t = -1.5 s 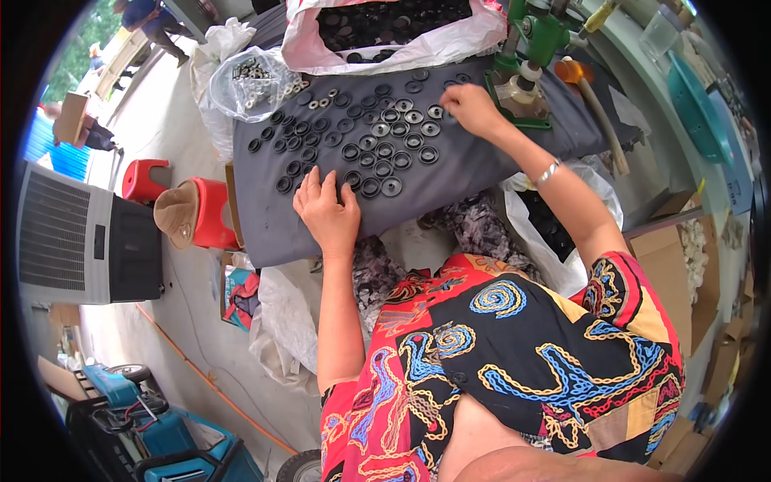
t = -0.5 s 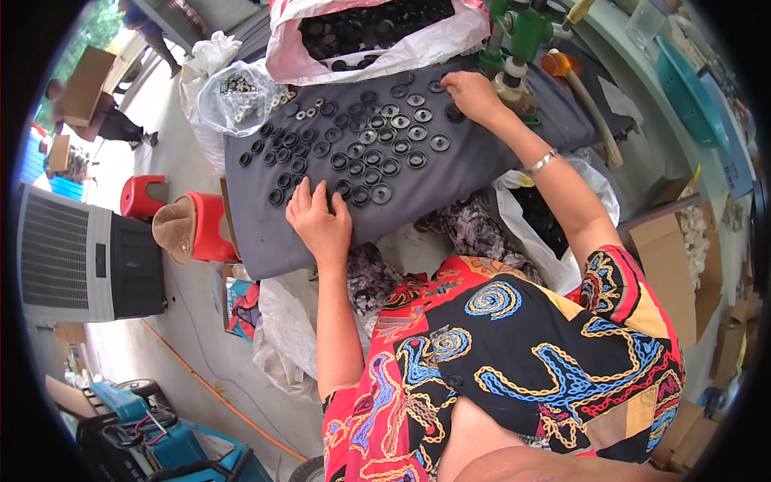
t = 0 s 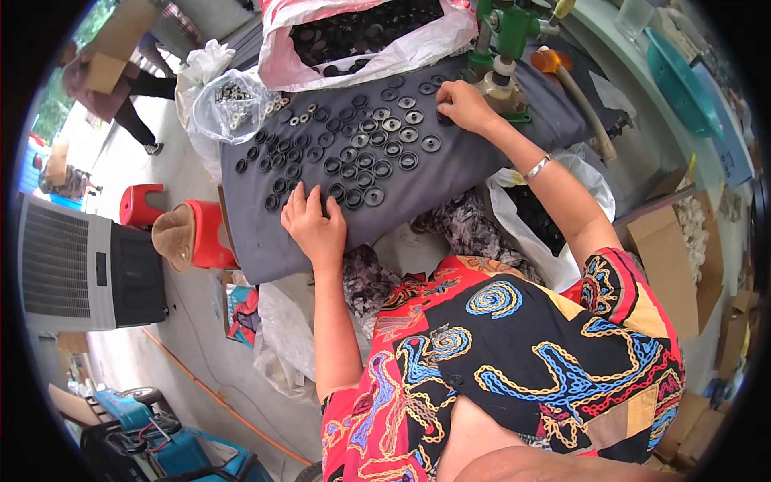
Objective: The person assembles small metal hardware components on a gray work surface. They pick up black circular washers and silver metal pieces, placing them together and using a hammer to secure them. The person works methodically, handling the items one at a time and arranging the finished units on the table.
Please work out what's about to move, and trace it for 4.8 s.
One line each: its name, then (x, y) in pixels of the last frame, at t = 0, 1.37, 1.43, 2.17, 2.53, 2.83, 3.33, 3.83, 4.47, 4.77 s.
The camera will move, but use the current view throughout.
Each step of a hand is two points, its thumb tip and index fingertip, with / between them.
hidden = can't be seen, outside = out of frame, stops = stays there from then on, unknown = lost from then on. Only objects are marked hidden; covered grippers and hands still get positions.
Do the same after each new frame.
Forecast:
right hand: (437, 111)/(438, 100) (453, 101)/(445, 101) (455, 104)/(445, 103) (432, 86)/(429, 79) (449, 115)/(452, 107) (451, 112)/(447, 98) (467, 148)/(470, 140) (457, 149)/(459, 142) (460, 129)/(453, 118) (446, 140)/(434, 126)

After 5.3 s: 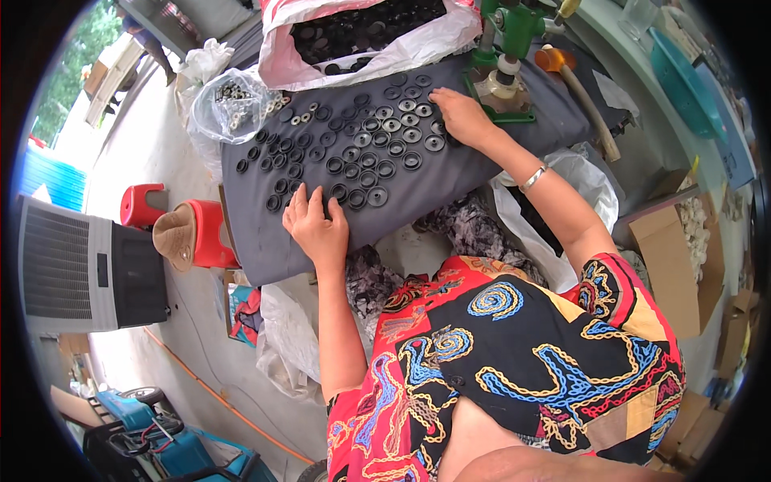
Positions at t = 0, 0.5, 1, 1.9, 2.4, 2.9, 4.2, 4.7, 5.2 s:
handful of small silver bearings: hidden hidden hidden hidden hidden hidden (320, 223) (322, 269) (332, 271)
left hand: (330, 201)/(318, 189) (354, 195)/(336, 172) (373, 183)/(349, 154) (268, 80)/(263, 73) (274, 74)/(267, 81) (250, 83)/(244, 92) (296, 203)/(306, 207) (293, 255)/(305, 255) (306, 254)/(317, 253)
right hand: (442, 110)/(432, 97) (435, 130)/(428, 112) (421, 148)/(420, 122) (453, 149)/(457, 126) (454, 151)/(458, 131) (451, 151)/(453, 134) (340, 216)/(334, 223) (349, 243)/(346, 237) (327, 150)/(320, 141)

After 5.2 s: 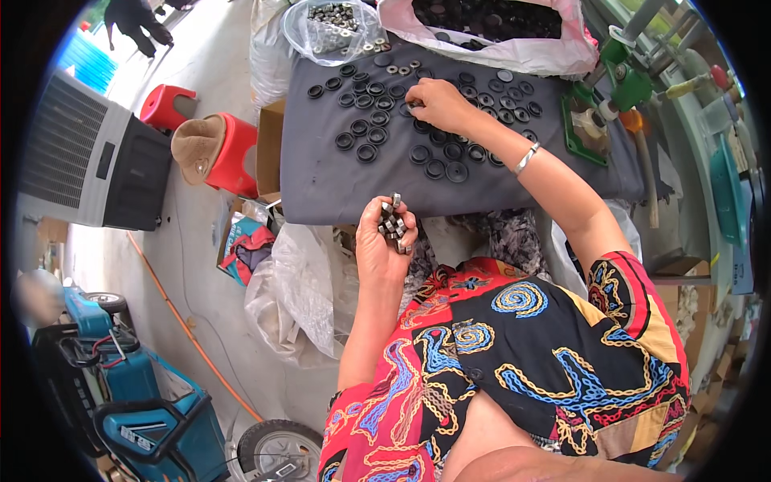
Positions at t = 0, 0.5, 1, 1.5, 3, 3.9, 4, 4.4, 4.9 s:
handful of small silver bearings: (392, 224) (394, 227) (407, 225) (420, 224) (425, 231) (406, 223) (404, 224) (394, 221) (396, 211)
left hand: (370, 199)/(383, 202) (373, 199)/(387, 203) (391, 195)/(402, 199) (412, 196)/(416, 199) (413, 194)/(424, 201) (388, 193)/(404, 195) (384, 193)/(401, 194) (371, 191)/(387, 192) (374, 187)/(389, 187)
right hand: (414, 111)/(410, 100) (412, 111)/(408, 105) (419, 206)/(413, 193) (433, 210)/(426, 200) (433, 209)/(429, 196) (450, 129)/(447, 119) (450, 128)/(447, 119) (448, 129)/(445, 120) (430, 233)/(413, 221)

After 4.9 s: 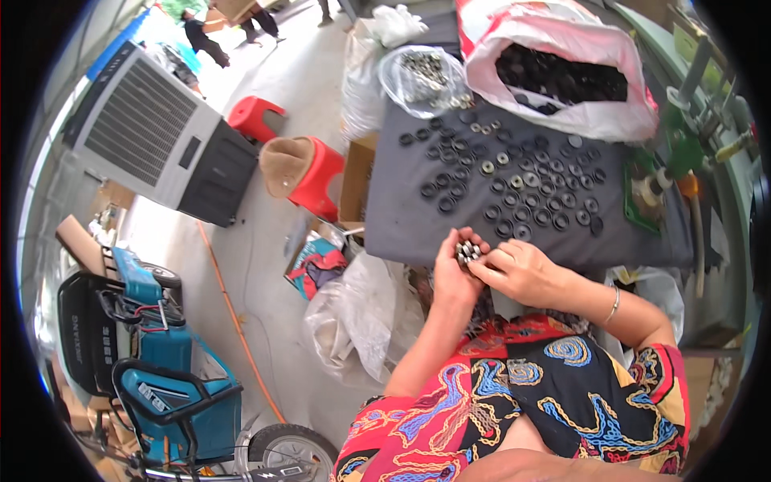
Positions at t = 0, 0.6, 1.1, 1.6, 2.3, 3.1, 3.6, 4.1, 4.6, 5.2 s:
handful of small silver bearings: (467, 254) (467, 252) (496, 280) (482, 271) (485, 267) (498, 276) (500, 287) (503, 287) (506, 283) (501, 275)
small silver bearing: hidden hidden (510, 263) (539, 180) stops
left hand: (451, 230)/(464, 232) (447, 228)/(460, 229) (493, 249)/(499, 256) (473, 241)/(489, 246) (464, 234)/(489, 243) (477, 231)/(505, 247) (483, 239)/(509, 261) (497, 240)/(516, 262) (501, 238)/(517, 268) (490, 234)/(510, 260)
right hand: (494, 278)/(481, 265) (487, 272)/(485, 259) (510, 269)/(511, 256) (539, 190)/(537, 178) (541, 180)/(541, 176) (503, 276)/(499, 260) (503, 274)/(498, 265) (508, 272)/(497, 259) (507, 261)/(498, 249) (505, 255)/(499, 245)

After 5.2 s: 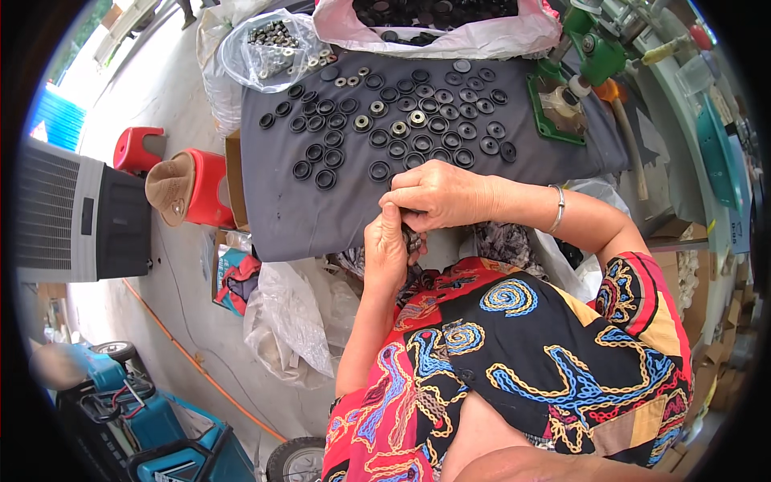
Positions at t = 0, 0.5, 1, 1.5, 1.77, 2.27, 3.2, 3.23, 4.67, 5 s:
handful of small silver bearings: (411, 240) (387, 234) (397, 237) (404, 231) (411, 232) (422, 222) (426, 235) (424, 236) (398, 245) (412, 248)
left hand: (382, 199)/(417, 218) (356, 204)/(382, 211) (366, 207)/(392, 210) (374, 200)/(399, 199) (386, 195)/(409, 193) (401, 191)/(421, 195) (409, 203)/(421, 215) (409, 205)/(421, 217) (375, 214)/(399, 206) (398, 215)/(415, 211)
right hand: (408, 215)/(396, 207) (416, 104)/(410, 95) (415, 103)/(421, 98) (408, 222)/(394, 215) (419, 230)/(406, 222) (426, 216)/(421, 211) (425, 224)/(413, 211) (426, 225)/(414, 212) (424, 119)/(422, 111) (427, 240)/(428, 229)

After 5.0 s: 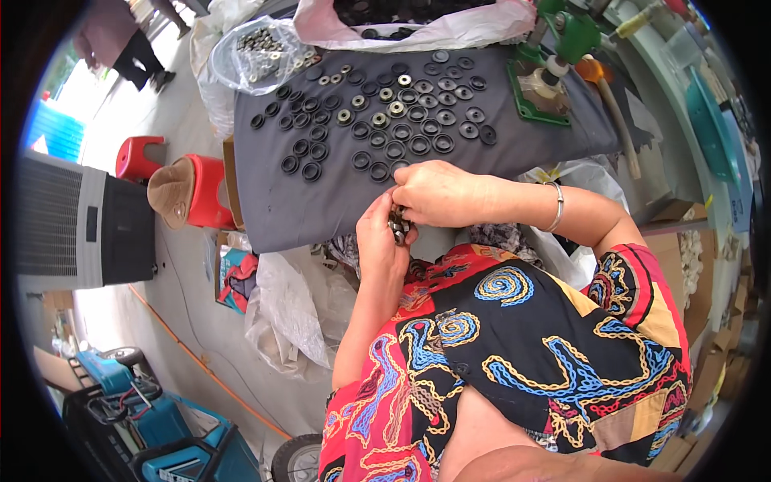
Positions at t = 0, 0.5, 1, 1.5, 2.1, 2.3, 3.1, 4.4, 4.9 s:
small silver bearing: hidden (412, 208) (426, 85) stops
left hand: (382, 192)/(398, 189) (387, 193)/(403, 189) (368, 194)/(386, 189) (365, 191)/(385, 184) (390, 196)/(401, 189) (392, 197)/(407, 188) (390, 193)/(409, 188) (395, 195)/(409, 188) (369, 190)/(383, 182)
right hand: (410, 214)/(411, 204) (416, 212)/(414, 192) (433, 88)/(432, 80) (426, 94)/(424, 83) (426, 221)/(424, 213) (433, 218)/(426, 210) (440, 108)/(432, 94) (443, 114)/(437, 100) (409, 211)/(405, 194)

